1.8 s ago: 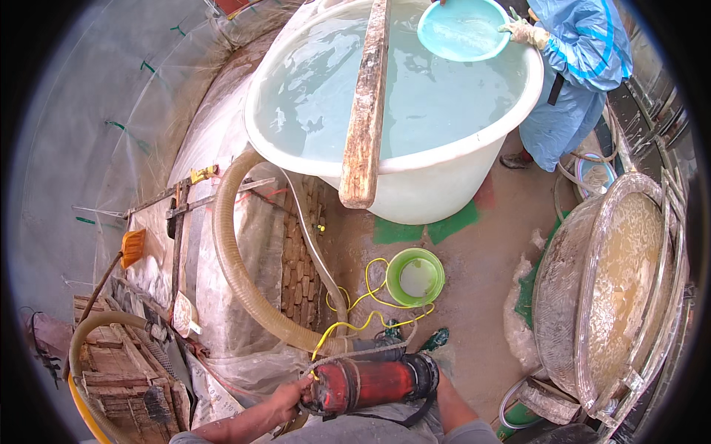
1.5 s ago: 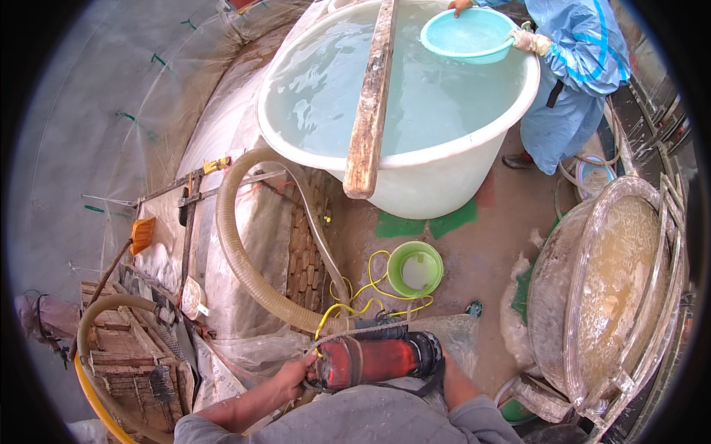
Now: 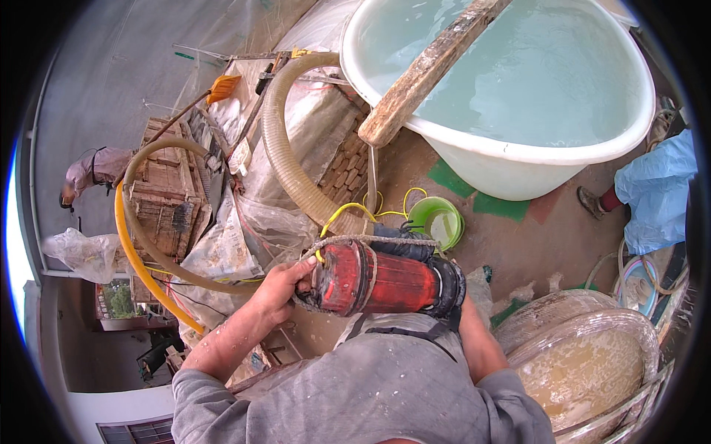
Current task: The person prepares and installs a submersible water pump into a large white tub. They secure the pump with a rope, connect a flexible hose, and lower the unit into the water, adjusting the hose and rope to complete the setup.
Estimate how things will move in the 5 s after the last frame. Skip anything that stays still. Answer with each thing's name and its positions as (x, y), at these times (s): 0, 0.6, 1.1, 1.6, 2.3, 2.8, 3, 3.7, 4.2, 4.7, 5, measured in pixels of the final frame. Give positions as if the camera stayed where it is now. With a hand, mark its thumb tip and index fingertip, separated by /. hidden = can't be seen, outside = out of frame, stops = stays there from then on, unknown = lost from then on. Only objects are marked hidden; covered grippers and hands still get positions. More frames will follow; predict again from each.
red submersible pump: (383, 283) (400, 211) (501, 90) (510, 83) (514, 110) (513, 110) (516, 114) (520, 135) (524, 130) (520, 134) (517, 130)
gray braided rope: (361, 238) (363, 127) (442, 29) (467, 37) (467, 72) (488, 90) (492, 92) (477, 100) (479, 97) (445, 139) (449, 128)
left hand: (313, 257)/(315, 269) (239, 177)/(257, 175) (361, 48)/(368, 54) (416, 17)/(421, 32) (422, 55)/(428, 64) (420, 39)/(426, 52) (422, 37)/(429, 50) (443, 101)/(438, 72) (459, 88)/(457, 78) (507, 37)/(476, 25) (544, 30)/(500, 13)
right hand: (435, 274)/(425, 266) (479, 246)/(493, 198) (561, 121)/(555, 85) (556, 128)/(550, 104) (558, 148)/(547, 128) (562, 158)/(552, 139) (563, 159)/(553, 141) (568, 162)/(560, 148) (565, 165)/(558, 152) (557, 174)/(548, 165) (554, 171)/(545, 164)

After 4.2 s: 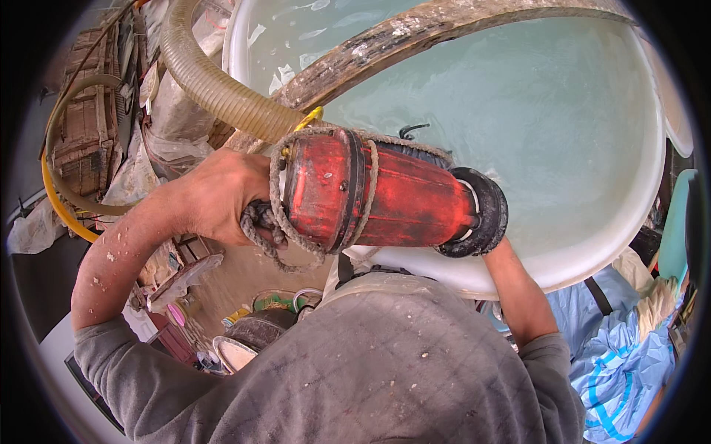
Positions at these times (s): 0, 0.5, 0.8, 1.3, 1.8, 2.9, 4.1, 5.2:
red submersible pump: (389, 198) (368, 217) (362, 218) (410, 219) (420, 216) (446, 154) hidden hidden
beige corrugated hose: (202, 80) (202, 80) (202, 80) (202, 80) (202, 80) (202, 80) (202, 80) (266, 101)
gray braided rope: (361, 135) (268, 230) (271, 227) (331, 213) (340, 190) (439, 252) (428, 219) (433, 235)
left hand: (263, 240)/(273, 212) (271, 308)/(254, 264) (308, 339)/(269, 297) (343, 333)/(299, 291) (346, 313)/(315, 272) (440, 189)/(413, 162) (463, 180)/(453, 152) (220, 42)/(232, 54)
right hand: (449, 209)/(455, 186) (437, 210)/(439, 189) (436, 206)/(436, 186) (412, 162)/(395, 146) (429, 146)/(418, 135) (468, 261)/(461, 242) (477, 162)/(476, 157) (474, 192)/(480, 178)

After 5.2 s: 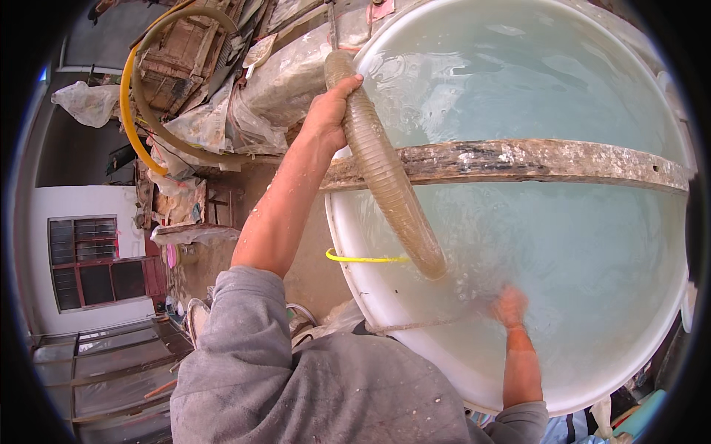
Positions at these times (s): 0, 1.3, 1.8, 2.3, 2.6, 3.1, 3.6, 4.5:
beige corrugated hose: (372, 155) (393, 207) (406, 218) stops
gray braided rope: (439, 322) (384, 338) hidden hidden hidden hidden (504, 334) (539, 280)
left hand: (358, 76)/(360, 89) (380, 183)/(378, 182) (493, 328)/(493, 310) (508, 338)/(497, 332) (507, 341)/(493, 330) (519, 339)/(498, 331) (514, 348)/(500, 335) (520, 245)/(493, 290)
right hand: (490, 303)/(501, 292) (512, 297)/(517, 291) (516, 295)/(519, 290) (512, 295)/(514, 287) (508, 291)/(512, 284) (504, 294)/(507, 287) (497, 283)/(502, 276) (494, 282)/(499, 275)

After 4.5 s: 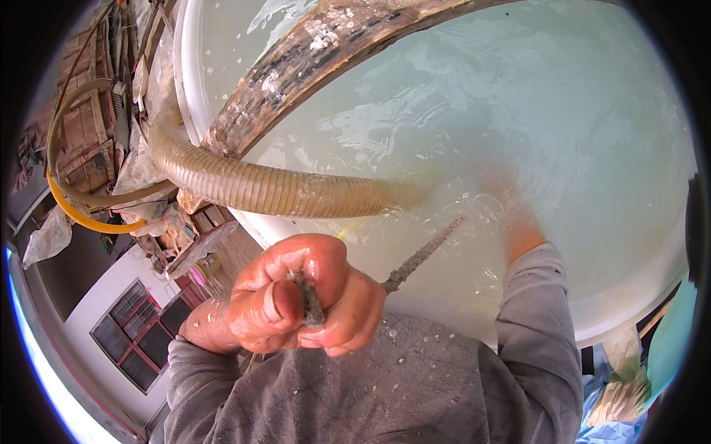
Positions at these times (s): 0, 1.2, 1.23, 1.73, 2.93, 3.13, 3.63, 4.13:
beige corrugated hose: (256, 189) (256, 189) (256, 189) (256, 189) (256, 189) (256, 189) (256, 189) (197, 164)
gray braided rope: (413, 262) (308, 136) (307, 133) (366, 145) (528, 163) (494, 207) (462, 222) (417, 257)
right hand: (475, 170)/(479, 159) (496, 118)/(496, 113) (498, 112)/(498, 108) (520, 81)/(514, 80) (547, 73)/(542, 62) (538, 107)/(535, 94) (495, 165)/(505, 138) (394, 216)/(425, 181)

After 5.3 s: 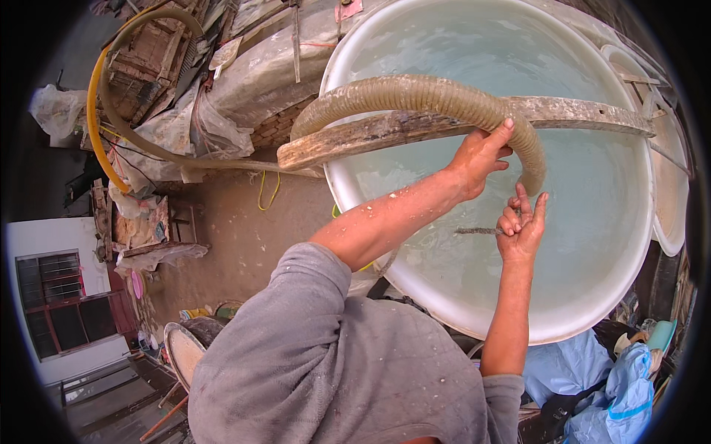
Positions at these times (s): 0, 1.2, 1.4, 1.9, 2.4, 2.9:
beige corrugated hose: (433, 94) (413, 110) (423, 121) stops
gray braided rope: (480, 231) (476, 243) (474, 245) (468, 252) (483, 261) (504, 264)
yellow power cable: (367, 266) (367, 266) (367, 266) (376, 252) (438, 231) (410, 203)
left hand: (504, 119)/(507, 129) (444, 122)/(451, 141) (443, 170)/(437, 171) (403, 242)/(409, 210) (426, 229)/(424, 213) (391, 204)/(383, 190)
right hand: (547, 194)/(515, 185) (512, 203)/(497, 199) (501, 212)/(491, 208) (494, 217)/(486, 214) (505, 222)/(497, 216) (535, 220)/(524, 213)

